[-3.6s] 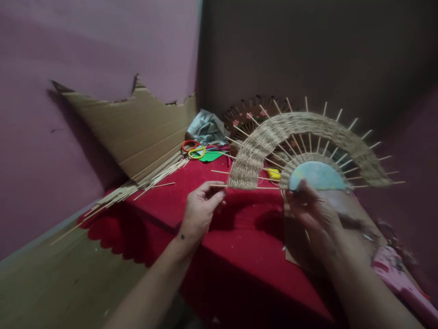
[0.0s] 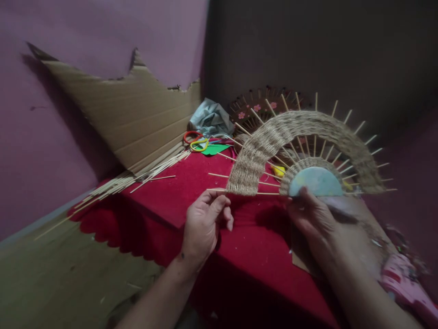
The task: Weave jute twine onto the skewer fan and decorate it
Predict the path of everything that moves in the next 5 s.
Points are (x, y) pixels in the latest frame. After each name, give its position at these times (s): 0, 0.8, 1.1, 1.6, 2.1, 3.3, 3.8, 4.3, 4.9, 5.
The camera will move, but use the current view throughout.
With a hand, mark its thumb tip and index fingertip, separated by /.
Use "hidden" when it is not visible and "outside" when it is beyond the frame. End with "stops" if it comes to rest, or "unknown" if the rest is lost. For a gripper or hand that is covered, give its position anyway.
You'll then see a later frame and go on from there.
jute-woven skewer fan with light blue center: (309, 155) (310, 154) (312, 153) (307, 156) (291, 150) (248, 146) (241, 139) (248, 157) (249, 176) (249, 177)
left hand: (229, 196)/(225, 195) (227, 196)/(223, 195) (225, 195)/(221, 195) (244, 201)/(235, 192) (258, 168)/(257, 166) (229, 152)/(233, 143) (215, 151)/(221, 141) (225, 160)/(227, 149) (237, 184)/(236, 177) unknown
right hand: (296, 184)/(305, 186) (296, 187)/(300, 187) (295, 187)/(300, 185) (298, 185)/(303, 186) (310, 182)/(304, 177) (292, 181)/(284, 185) unknown

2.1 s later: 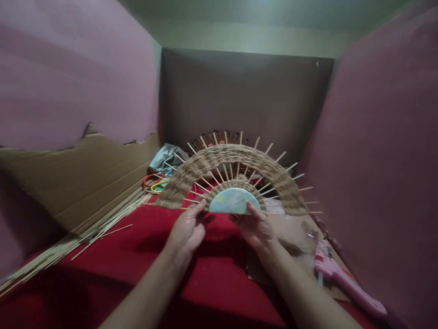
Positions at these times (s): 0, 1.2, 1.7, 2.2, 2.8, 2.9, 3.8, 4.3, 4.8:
jute-woven skewer fan with light blue center: (234, 179) (204, 182) (198, 176) (206, 191) (209, 208) (209, 208) (214, 208) stops
left hand: (208, 201)/(206, 199) (184, 191)/(187, 183) (173, 193)/(178, 182) (182, 199)/(184, 189) (196, 219)/(194, 212) unknown
right hand: (244, 203)/(243, 199) (241, 204)/(237, 209) unknown

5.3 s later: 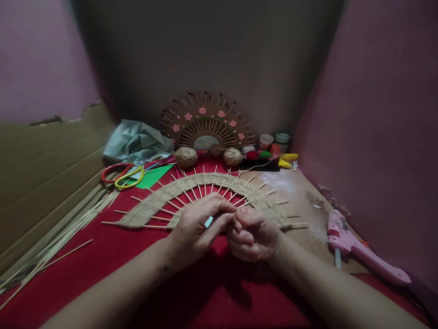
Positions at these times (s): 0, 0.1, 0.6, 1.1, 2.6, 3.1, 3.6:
left hand: (229, 216)/(239, 215) (229, 217)/(238, 216) (227, 223)/(224, 236) (226, 211)/(228, 218) (224, 211)/(225, 221) (226, 217)/(223, 221) (228, 210)/(230, 210)
right hand: (238, 218)/(241, 231) (236, 218)/(240, 231) (231, 227)/(235, 235) (241, 217)/(251, 231) (222, 220)/(231, 228) (224, 217)/(230, 227) (231, 204)/(231, 209)

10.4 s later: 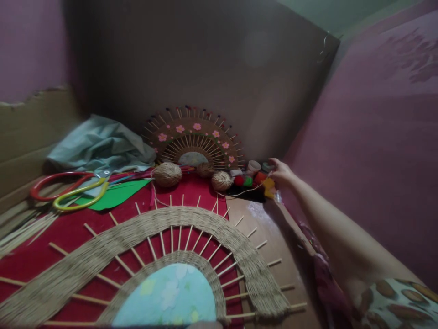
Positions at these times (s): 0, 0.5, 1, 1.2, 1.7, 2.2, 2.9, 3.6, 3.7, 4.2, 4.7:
small clear bag of pink clay: hidden (272, 173) (261, 230) (241, 245) (223, 254) (226, 260) (220, 249) (234, 247) (233, 252) (228, 259) (225, 263)
right hand: (265, 171)/(267, 163) (274, 173)/(271, 161) (271, 241)/(265, 206) (237, 273)/(237, 216) (218, 269)/(213, 245) (225, 268)/(222, 238) (224, 274)/(220, 290) (236, 272)/(231, 287) (234, 272)/(232, 289) (228, 287)/(231, 310) (230, 287)/(232, 313)

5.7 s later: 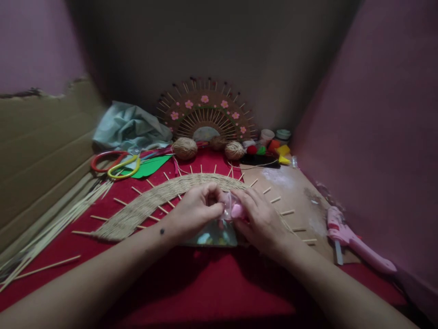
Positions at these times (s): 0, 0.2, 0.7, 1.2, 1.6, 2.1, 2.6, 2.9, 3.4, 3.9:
small clear bag of pink clay: (234, 209) (233, 206) (234, 208) (237, 219) (234, 219) (239, 209) stops
left hand: (230, 207)/(226, 205) (227, 205)/(224, 199) (231, 209)/(233, 212) (233, 219)/(235, 220) (234, 222)/(231, 222) (223, 186)/(225, 195) (224, 192)/(221, 191) (218, 178)/(219, 186) (220, 189)/(220, 182) (210, 188)/(218, 186)
right hand: (234, 210)/(229, 192) (235, 211)/(231, 196) (233, 215)/(231, 195) (236, 217)/(236, 221) (236, 220)/(237, 226) (242, 210)/(245, 218) (243, 210)/(245, 219) (243, 211)/(242, 218) (244, 212)/(245, 221) (245, 212)/(245, 220)

